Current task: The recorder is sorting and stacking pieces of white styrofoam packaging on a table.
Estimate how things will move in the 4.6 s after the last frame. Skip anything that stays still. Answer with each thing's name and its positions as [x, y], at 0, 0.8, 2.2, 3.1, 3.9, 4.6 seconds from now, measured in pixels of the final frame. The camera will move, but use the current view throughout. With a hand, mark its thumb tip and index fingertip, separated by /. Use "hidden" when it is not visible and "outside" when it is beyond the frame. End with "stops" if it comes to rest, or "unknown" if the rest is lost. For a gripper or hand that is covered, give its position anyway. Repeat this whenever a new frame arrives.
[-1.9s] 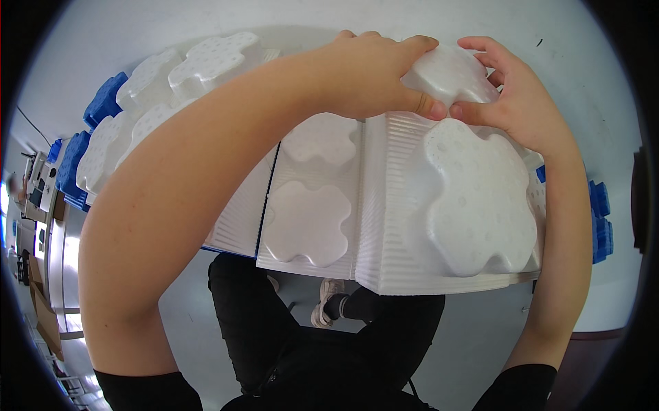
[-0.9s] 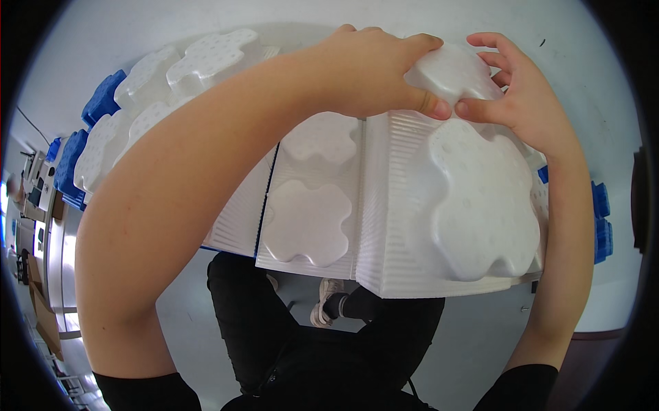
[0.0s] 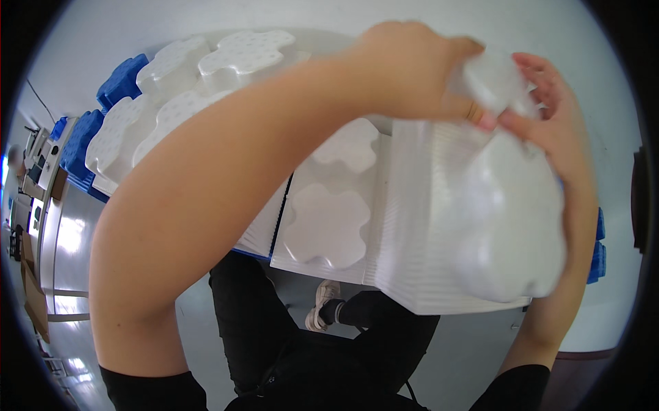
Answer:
white two-stud foam block: [476, 185] [349, 153] [338, 160] [331, 159] [353, 160] [434, 181]
left hand: [479, 132]/[466, 53] [456, 52]/[426, 14] [379, 68]/[407, 60] [387, 99]/[392, 38] [360, 99]/[396, 36] [457, 137]/[458, 51]
right hand: [506, 113]/[513, 59] [419, 201]/[425, 59] [405, 191]/[420, 77] [385, 285]/[379, 143] [379, 266]/[382, 144] [525, 116]/[486, 100]

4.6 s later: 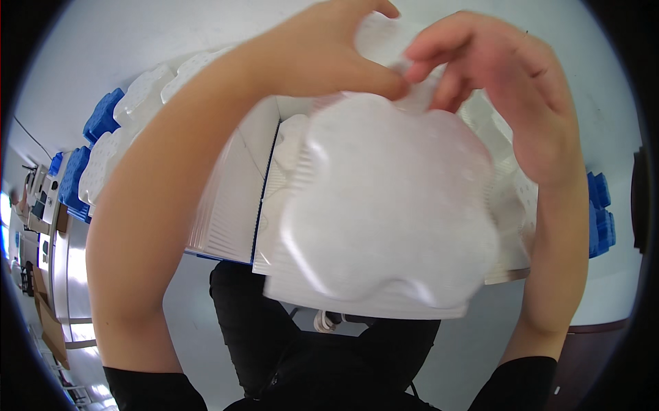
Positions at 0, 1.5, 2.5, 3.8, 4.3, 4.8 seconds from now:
white two-stud foam block: [381, 170] [448, 168] [435, 173] [442, 176] [419, 175] [412, 153]
left hand: [405, 114]/[399, 19] [403, 124]/[411, 51] [418, 120]/[406, 56] [421, 121]/[413, 48] [434, 120]/[414, 50] [469, 66]/outside
right hand: [465, 63]/[423, 62] [452, 116]/[435, 43] [443, 121]/[437, 49] [483, 259]/[454, 102] [473, 279]/[415, 138] [418, 329]/[452, 65]

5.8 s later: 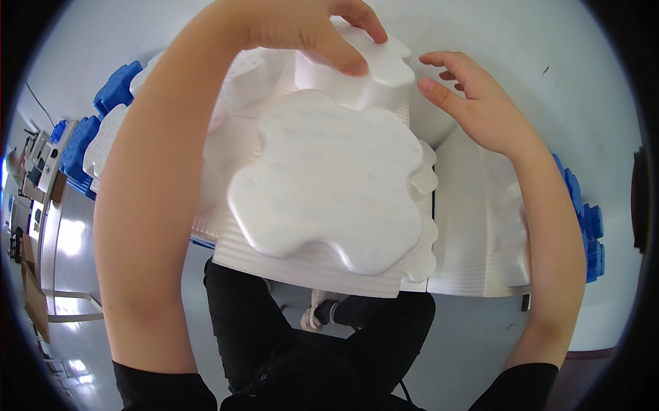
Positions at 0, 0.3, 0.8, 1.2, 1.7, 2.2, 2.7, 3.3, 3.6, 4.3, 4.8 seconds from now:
white two-stud foam block: [327, 154] [315, 153] [314, 162] [307, 162] [307, 161] [308, 160] [308, 157] [316, 155] [308, 162] [316, 163] [320, 163]
left hand: [353, 73]/[365, 37] [415, 61]/[378, 20] [413, 104]/[381, 37] [405, 107]/[380, 40] [398, 101]/[373, 44] [399, 93]/[371, 44] [396, 90]/[374, 43] [398, 82]/[375, 46] [390, 91]/[374, 49] [387, 103]/[391, 41] [388, 126]/[372, 47]
right hand: [420, 83]/[427, 64] [397, 119]/[409, 67] [385, 135]/[402, 86] [379, 139]/[397, 88] [379, 146]/[392, 96] [378, 152]/[395, 98] [379, 150]/[394, 94] [338, 272]/[316, 155] [327, 263]/[296, 161] [326, 258]/[287, 159] [326, 259]/[286, 159]

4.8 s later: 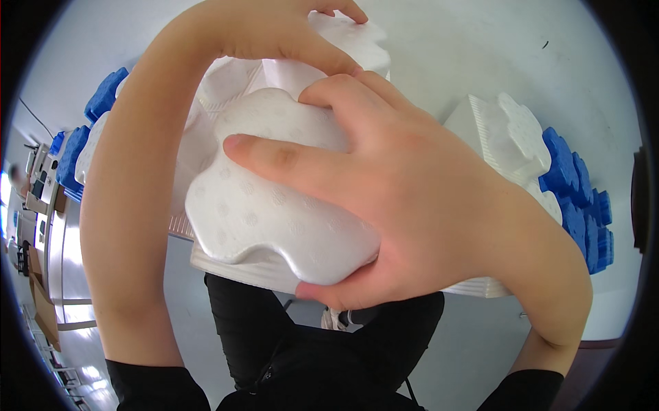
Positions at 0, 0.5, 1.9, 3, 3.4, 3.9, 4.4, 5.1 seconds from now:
white two-stud foam block: [297, 154] [299, 161] [349, 128] [444, 168] [449, 171] [450, 172] [451, 168] [447, 184]
left hand: [373, 106]/[354, 24] [383, 121]/[357, 23] [406, 22]/outside [419, 110]/[425, 41] [420, 117]/[418, 42] [416, 118]/[414, 49] [417, 116]/[416, 52] [428, 127]/[426, 55]
right hand: [311, 262]/[252, 153] [324, 230]/[246, 175] [413, 92]/[399, 25] [474, 102]/[445, 34] [463, 110]/[442, 37] [461, 115]/[437, 37] [460, 119]/[438, 42] [464, 127]/[450, 46]

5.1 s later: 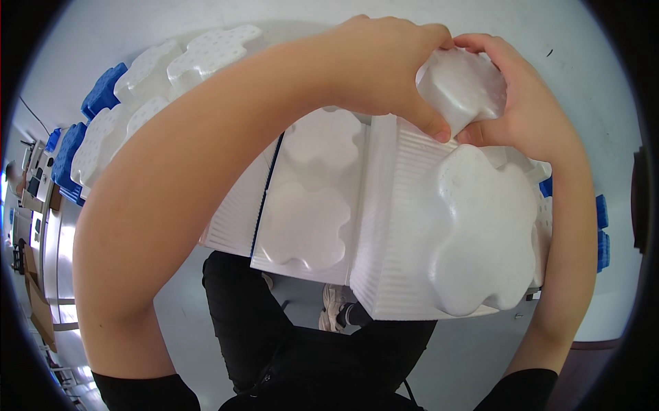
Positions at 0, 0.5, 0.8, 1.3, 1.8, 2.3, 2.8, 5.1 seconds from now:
white two-stud foam block: [451, 187] [457, 177] [460, 158] [428, 158] [411, 47] [401, 68] [386, 90] [396, 96]
left hand: [437, 132]/[434, 59] [450, 127]/[435, 47] [459, 85]/[431, 30] [561, 18]/outside unknown
right hand: [470, 133]/[459, 52] [474, 122]/[460, 45] [484, 87]/[474, 23] [505, 34]/[518, 12] [558, 19]/[533, 9] [532, 27]/[528, 23] [493, 49]/[502, 42] [480, 119]/[465, 29]

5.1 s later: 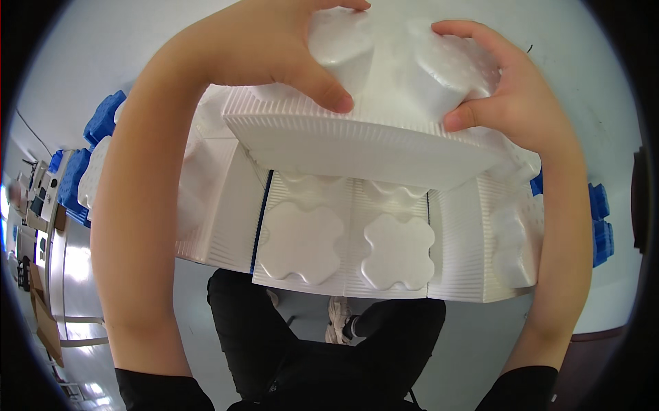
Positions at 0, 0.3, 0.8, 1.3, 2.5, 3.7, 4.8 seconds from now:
white two-stud foam block: [371, 115] [368, 125] [367, 137] [366, 145] [365, 143] [363, 144] [365, 111]
left hand: [382, 78]/[354, 1] [325, 116]/[353, 30] [329, 134]/[351, 46] [327, 144]/[351, 55] [324, 148]/[349, 56] [319, 138]/[351, 59] [409, 71]/outside
right hand: [455, 129]/[435, 39] [442, 134]/[430, 55] [438, 144]/[425, 63] [438, 157]/[415, 63] [440, 157]/[417, 66] [442, 153]/[417, 66] [459, 111]/[452, 9]

